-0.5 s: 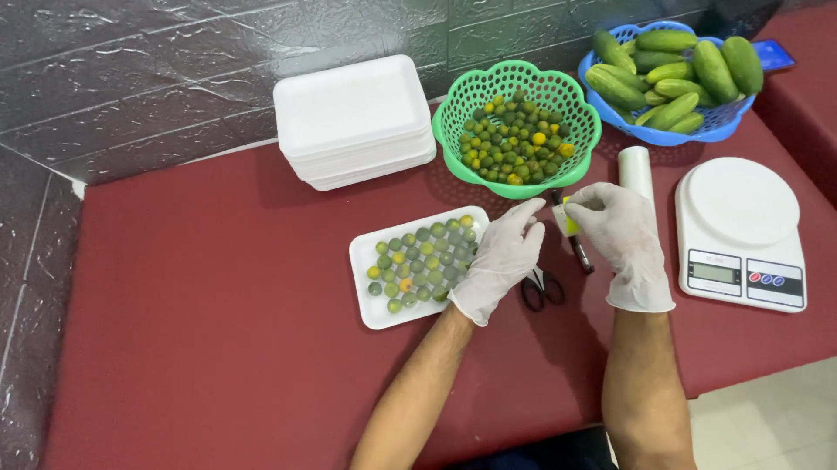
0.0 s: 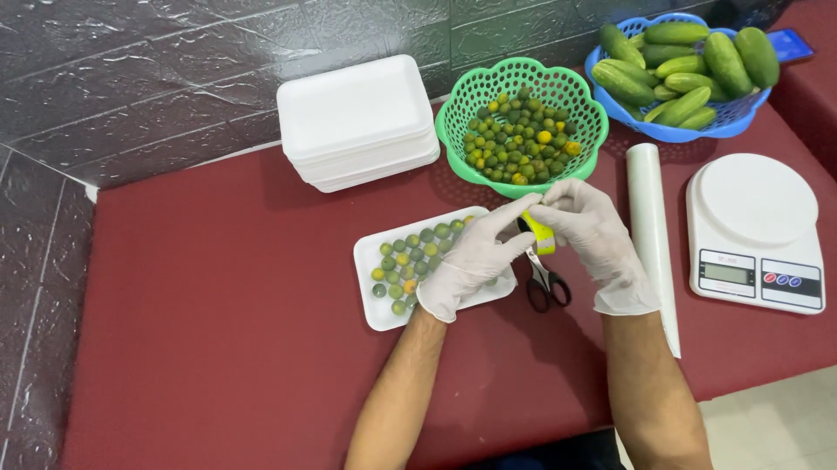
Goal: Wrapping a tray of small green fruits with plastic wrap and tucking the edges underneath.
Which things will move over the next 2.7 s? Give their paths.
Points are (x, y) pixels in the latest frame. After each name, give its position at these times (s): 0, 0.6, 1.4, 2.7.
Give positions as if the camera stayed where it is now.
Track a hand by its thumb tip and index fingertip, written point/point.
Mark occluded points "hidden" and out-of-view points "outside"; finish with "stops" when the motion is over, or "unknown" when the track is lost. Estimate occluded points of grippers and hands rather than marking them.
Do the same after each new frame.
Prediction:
roll of yellow sticker labels: (539, 232) (478, 212) (475, 207) (472, 207)
left hand: (535, 238)/(539, 193) (480, 199)/(479, 186) (470, 205)/(471, 187) (458, 185)/(473, 186)
right hand: (518, 211)/(535, 203) (492, 237)/(499, 205) (475, 235)/(487, 208) (567, 236)/(560, 223)

